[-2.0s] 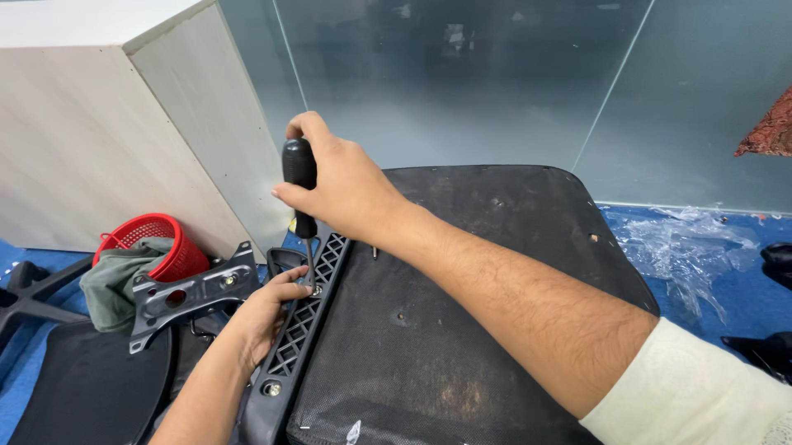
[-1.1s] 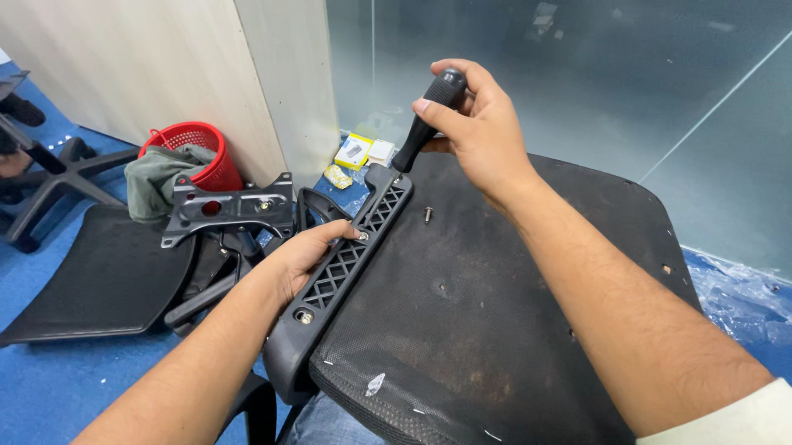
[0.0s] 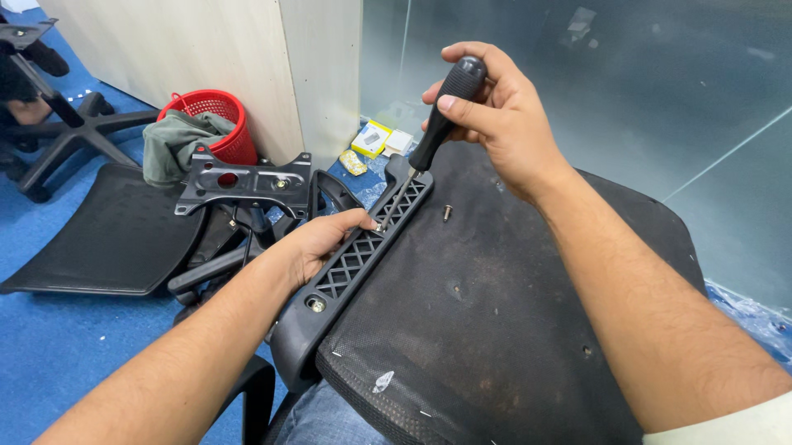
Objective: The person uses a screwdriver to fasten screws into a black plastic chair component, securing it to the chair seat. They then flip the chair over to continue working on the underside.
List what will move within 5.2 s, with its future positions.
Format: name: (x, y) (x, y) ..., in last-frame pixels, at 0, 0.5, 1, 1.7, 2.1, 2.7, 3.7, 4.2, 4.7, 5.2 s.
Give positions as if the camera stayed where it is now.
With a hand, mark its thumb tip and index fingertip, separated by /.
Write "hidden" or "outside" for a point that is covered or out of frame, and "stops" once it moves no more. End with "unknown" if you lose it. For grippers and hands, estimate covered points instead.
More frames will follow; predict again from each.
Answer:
black-handled screwdriver: (429, 143) (422, 141) (402, 149) (401, 146) (388, 146) (400, 147) (394, 143) (397, 145) (407, 146) (403, 143)
left hand: (370, 226)/(379, 236) (368, 227)/(377, 235) (395, 182)/(401, 154) (368, 225)/(375, 218) (390, 191)/(393, 185) (389, 197)/(408, 186) (390, 201)/(401, 199) (395, 205)/(398, 198) (386, 208)/(396, 197) (377, 223)/(380, 199)
right hand: (445, 101)/(446, 57) (430, 100)/(433, 53) (383, 103)/(418, 80) (396, 122)/(397, 93) (363, 102)/(390, 87) (383, 111)/(413, 94) (391, 112)/(373, 64) (386, 106)/(407, 82) (395, 106)/(432, 92) (388, 110)/(416, 102)

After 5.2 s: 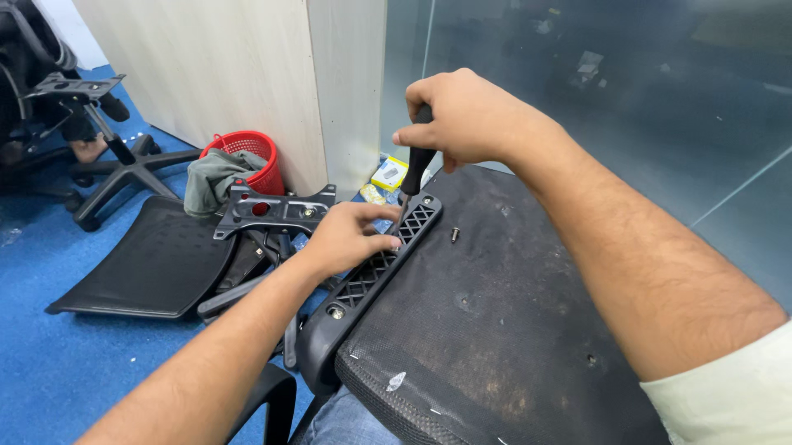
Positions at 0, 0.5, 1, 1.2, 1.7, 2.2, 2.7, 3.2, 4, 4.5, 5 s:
black-handled screwdriver: (416, 171) (413, 170) (410, 169) (419, 171) (417, 174) (416, 172) (405, 177) (414, 175) (422, 177) (428, 177) (438, 178)
left hand: (392, 244)/(396, 222) (384, 242)/(395, 258) (388, 243)/(397, 259) (391, 247)/(395, 263) (389, 241)/(398, 255) stops
right hand: (402, 141)/(427, 134) (407, 141)/(415, 130) (401, 145)/(401, 124) (404, 136)/(425, 127) (406, 143)/(423, 136) (415, 143)/(423, 112) (395, 150)/(393, 126) (410, 133)/(420, 117) (419, 161)/(435, 141) (424, 156)/(442, 139) (431, 147)/(457, 139)

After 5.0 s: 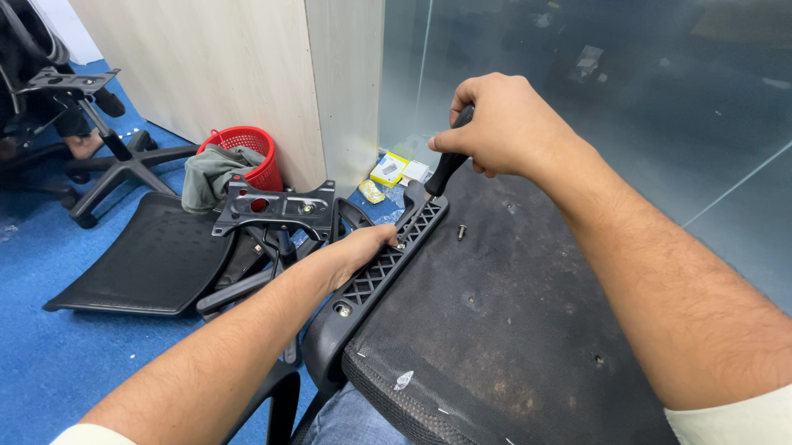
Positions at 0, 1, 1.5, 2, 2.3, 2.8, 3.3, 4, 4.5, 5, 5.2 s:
black-handled screwdriver: (443, 173) (426, 171) (420, 172) (425, 171) (423, 166) (432, 169) (426, 170) (431, 175) (432, 171) (429, 172) (415, 168)
right hand: (436, 143)/(462, 134) (426, 156)/(438, 131) (412, 149)/(444, 145) (414, 153)/(443, 142) (428, 164)/(427, 132) (426, 152)/(453, 138) (422, 162)/(447, 144) (422, 144)/(454, 140) (424, 149)/(449, 143) (434, 154)/(436, 135) (405, 145)/(426, 134)

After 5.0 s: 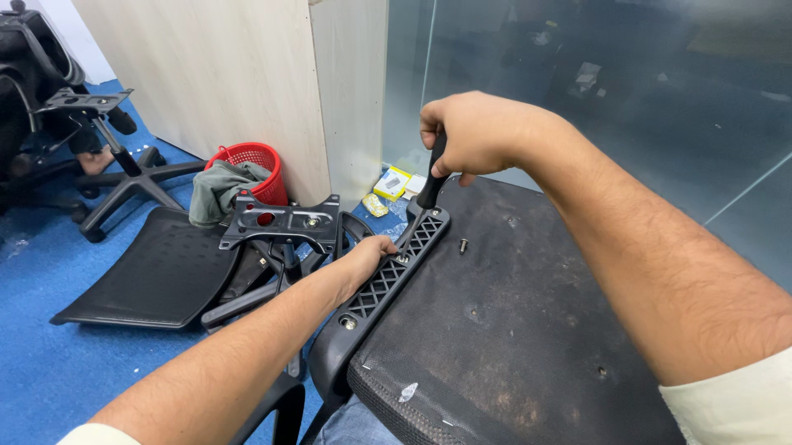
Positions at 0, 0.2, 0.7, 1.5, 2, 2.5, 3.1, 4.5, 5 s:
right hand: (437, 170)/(439, 152) (409, 161)/(429, 150) (431, 165)/(428, 144) (422, 168)/(423, 142) (433, 168)/(442, 137) (418, 161)/(443, 144) (422, 141)/(452, 159) (432, 150)/(468, 161) (422, 156)/(450, 156)

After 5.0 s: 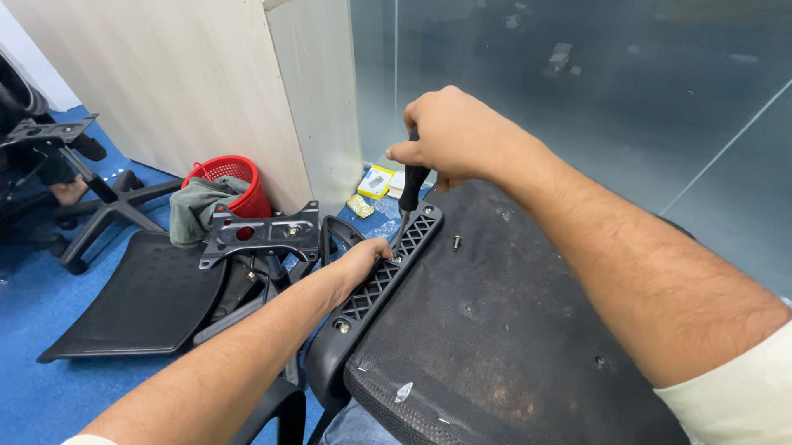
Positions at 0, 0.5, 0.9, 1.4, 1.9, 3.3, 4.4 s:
black-handled screwdriver: (411, 188) (413, 187) (422, 183) (421, 184) (435, 193) (426, 184) (426, 186)
left hand: (388, 253)/(398, 269) (396, 252)/(406, 270) (404, 244)/(417, 264) (412, 248)/(420, 267) (405, 245)/(420, 267) (405, 248)/(416, 266) (413, 251)/(419, 272)
right hand: (394, 154)/(423, 151) (419, 160)/(408, 134) (398, 144)/(436, 141) (403, 155)/(413, 136) (432, 178)/(438, 156) (411, 161)/(436, 143) (420, 144)/(442, 136)

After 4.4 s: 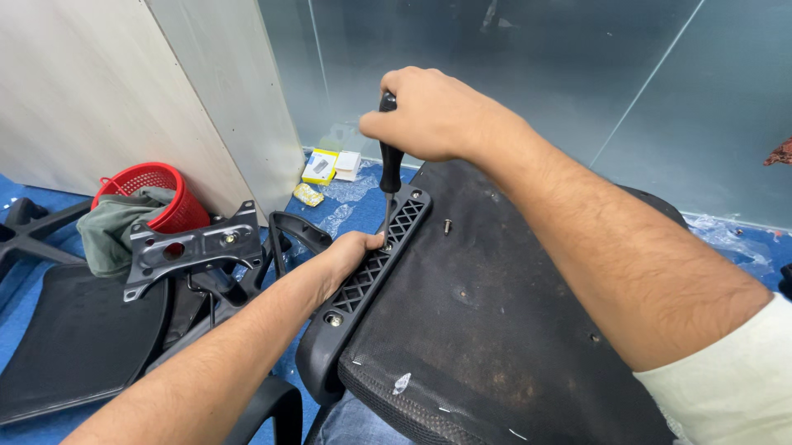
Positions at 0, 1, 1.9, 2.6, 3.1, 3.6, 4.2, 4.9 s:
black-handled screwdriver: (391, 169) (380, 172) (379, 171) (393, 168) (385, 171) (406, 159) (408, 166) (403, 166)
left hand: (384, 237)/(394, 258) (385, 224)/(385, 216) (389, 225)/(394, 223) (388, 226)/(401, 228) (369, 240)/(385, 214) (375, 239)/(390, 225) (378, 243)/(389, 225) (398, 231)/(399, 224)
right hand: (379, 125)/(399, 114) (360, 127)/(386, 133) (345, 141)/(374, 122) (371, 132)/(369, 103) (350, 119)/(391, 115) (384, 99)/(422, 113) (388, 107)/(421, 120) (379, 112)/(409, 111)

